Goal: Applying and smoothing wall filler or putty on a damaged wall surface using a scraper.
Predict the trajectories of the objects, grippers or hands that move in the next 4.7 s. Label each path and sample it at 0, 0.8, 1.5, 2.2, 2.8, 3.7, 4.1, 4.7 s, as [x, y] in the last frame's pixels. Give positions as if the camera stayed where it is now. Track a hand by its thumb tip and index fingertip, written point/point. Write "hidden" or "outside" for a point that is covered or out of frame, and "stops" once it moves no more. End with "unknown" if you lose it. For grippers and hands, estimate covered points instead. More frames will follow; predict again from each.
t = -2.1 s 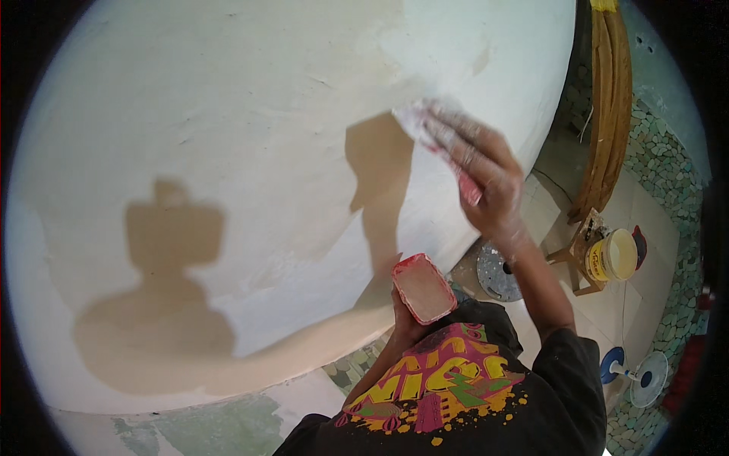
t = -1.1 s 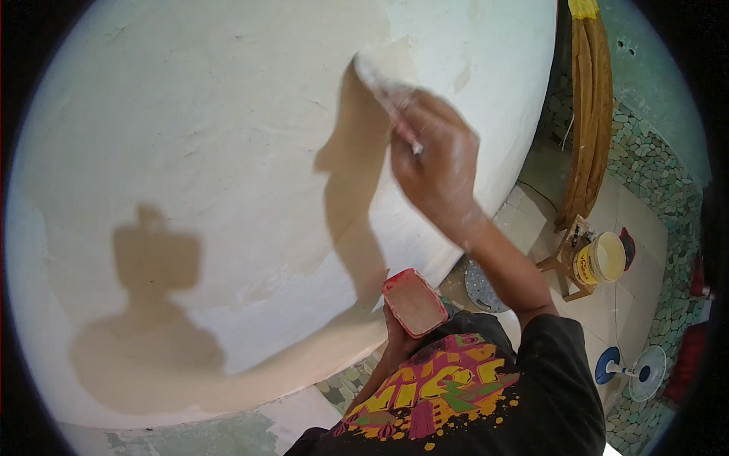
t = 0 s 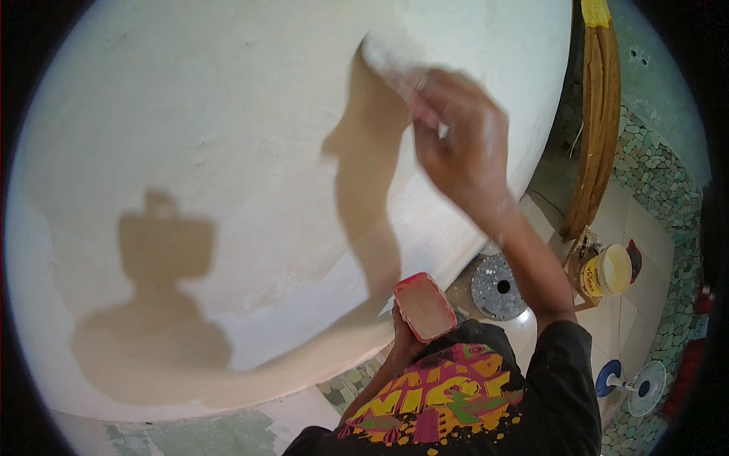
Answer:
red putty scraper: [399, 78] [453, 77] [416, 91] [470, 90] [411, 82] [453, 150] [433, 114] [440, 162]
right hand: [433, 111]/[407, 83] [459, 111]/[448, 91] [444, 112]/[418, 81] [483, 117]/[469, 90] [444, 105]/[417, 74] [454, 177]/[444, 160] [455, 151]/[440, 124] [444, 189]/[428, 170]

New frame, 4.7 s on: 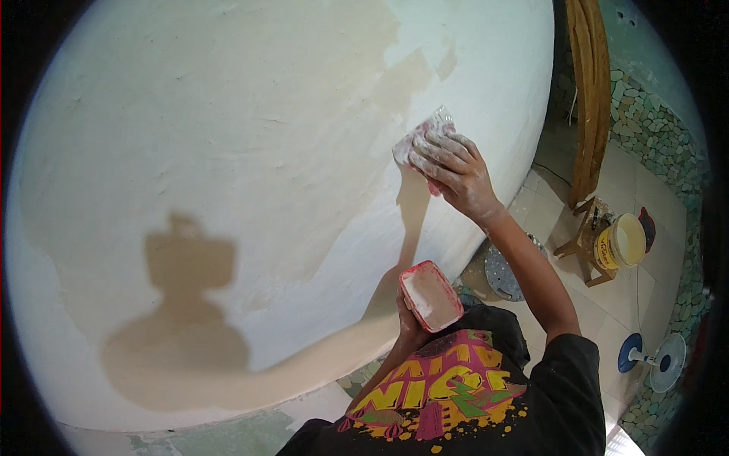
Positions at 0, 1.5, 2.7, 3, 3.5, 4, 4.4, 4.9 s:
red putty scraper: [424, 142] [416, 122] [403, 128] [453, 166] [445, 97] [455, 94] [394, 146] [441, 96]
left hand: [397, 286]/[429, 272] [396, 281]/[429, 268] [388, 283]/[421, 271] [384, 288]/[412, 274] [388, 285]/[417, 272] [391, 286]/[419, 273] [386, 286]/[413, 271] [385, 283]/[416, 268]
right hand: [434, 170]/[411, 153] [431, 149]/[408, 127] [424, 167]/[409, 156] [464, 190]/[446, 175] [454, 124]/[443, 97] [461, 119]/[442, 91] [425, 171]/[402, 140] [442, 121]/[422, 103]

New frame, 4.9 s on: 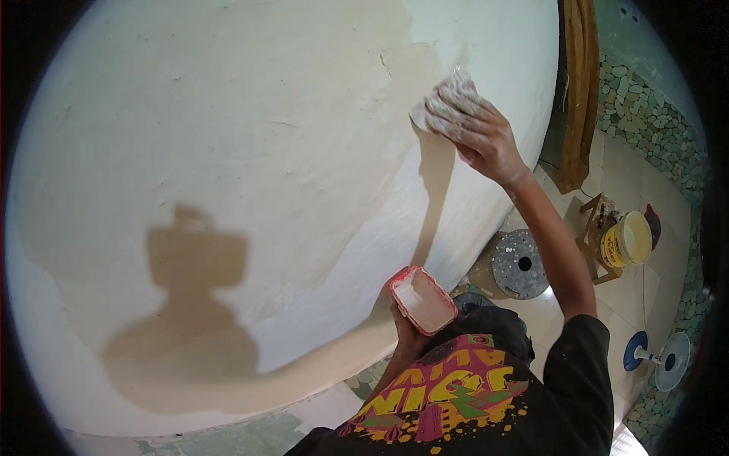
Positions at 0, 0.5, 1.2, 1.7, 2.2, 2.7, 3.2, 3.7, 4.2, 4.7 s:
red putty scraper: [447, 108] [393, 89] [465, 99] [406, 86] [462, 93] [397, 62] [393, 61] [375, 3] outside outside
right hand: [447, 134]/[426, 116] [430, 120]/[408, 98] [470, 115]/[450, 97] [442, 104]/[415, 74] [467, 115]/[444, 99] [431, 84]/[407, 63] [427, 82]/[401, 58] [411, 39]/[365, 22] outside [416, 6]/outside

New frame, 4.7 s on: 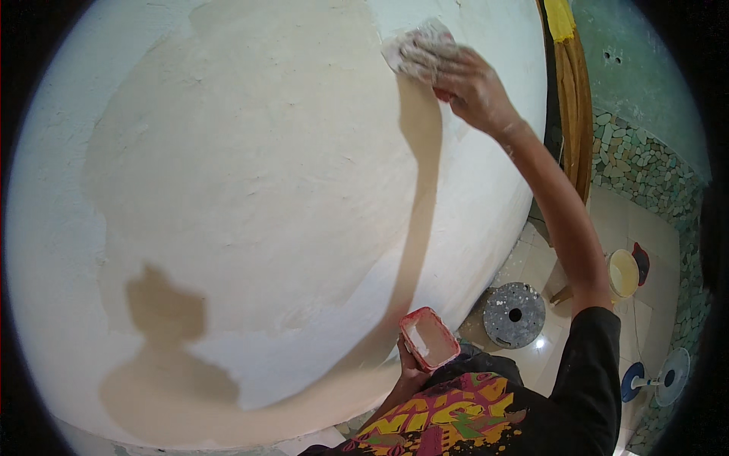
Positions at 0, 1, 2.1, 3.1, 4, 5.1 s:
red putty scraper: [419, 52] [458, 271] outside outside [430, 49] outside
red rectangular putty tub: [429, 339] [426, 345] [413, 347] [422, 346] stops
left hand: [402, 331]/[427, 319] [388, 338]/[421, 320] [373, 342]/[402, 323] [384, 346]/[410, 328] [392, 342]/[417, 325] [389, 338]/[415, 324]
right hand: [436, 83]/[412, 70] [472, 268]/[465, 252] outside outside [458, 47]/[417, 41] outside

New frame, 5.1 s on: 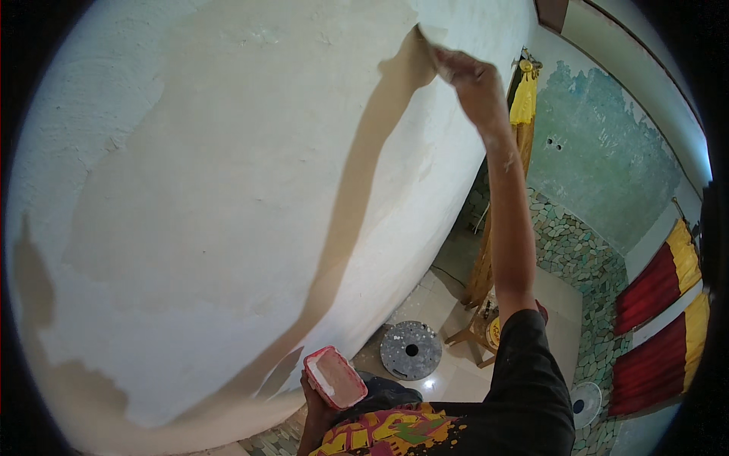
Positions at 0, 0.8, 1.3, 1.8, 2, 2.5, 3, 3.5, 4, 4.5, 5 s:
red putty scraper: [435, 52] [425, 48] [423, 53] [436, 64] [411, 66] [416, 24] [424, 19] [432, 40] [424, 49] [411, 56] [378, 52]
left hand: [302, 368]/[326, 357] [304, 367]/[328, 357] [304, 371]/[330, 360] [307, 372]/[331, 363] [310, 370]/[337, 361] [313, 369]/[342, 359] [310, 369]/[338, 361] [308, 370]/[334, 362] [299, 377]/[325, 365] [303, 381]/[328, 369] [309, 378]/[332, 365]
right hand: [441, 65]/[431, 50] [450, 71]/[423, 52] [433, 75]/[417, 52] [445, 87]/[433, 59] [424, 81]/[414, 61] [432, 52]/[419, 32] [441, 44]/[424, 23] [455, 55]/[439, 38] [445, 57]/[434, 43] [422, 75]/[406, 57] [415, 85]/[399, 74]

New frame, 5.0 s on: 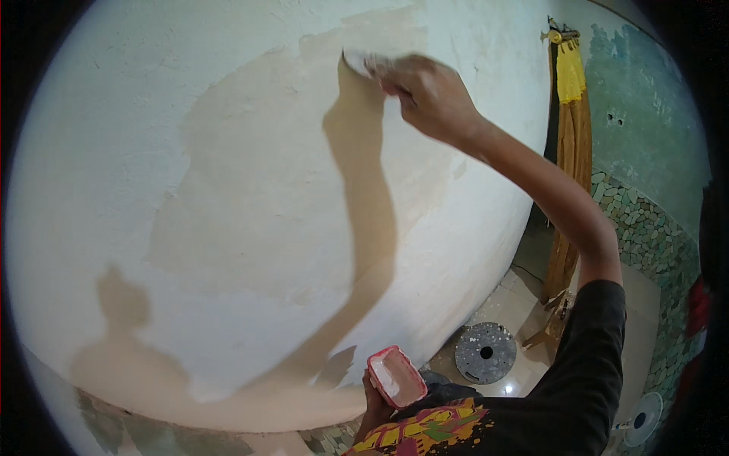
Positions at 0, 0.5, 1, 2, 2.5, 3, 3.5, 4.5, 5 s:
red putty scraper: [367, 65] [456, 277] [439, 331] [443, 307] [444, 312] [445, 312] [410, 271] [187, 176] [219, 198]
red rectangular putty tub: [396, 377] [406, 342] [409, 338] [412, 325] [412, 325] [417, 329] [406, 328] [379, 359] [378, 359]
left hand: [365, 368]/[390, 358] [369, 331]/[399, 319] [371, 324]/[398, 314] [410, 314]/[429, 299] [392, 320]/[416, 305] [387, 325]/[414, 309] [383, 330]/[401, 309] [349, 365]/[372, 342] [349, 361]/[371, 341]
right hand: [410, 84]/[393, 78] [470, 271]/[462, 258] [449, 335]/[442, 321] [454, 317]/[455, 307] [451, 321]/[452, 308] [454, 318]/[454, 308] [430, 283]/[418, 259] [239, 161]/[188, 163] [258, 186]/[216, 192]

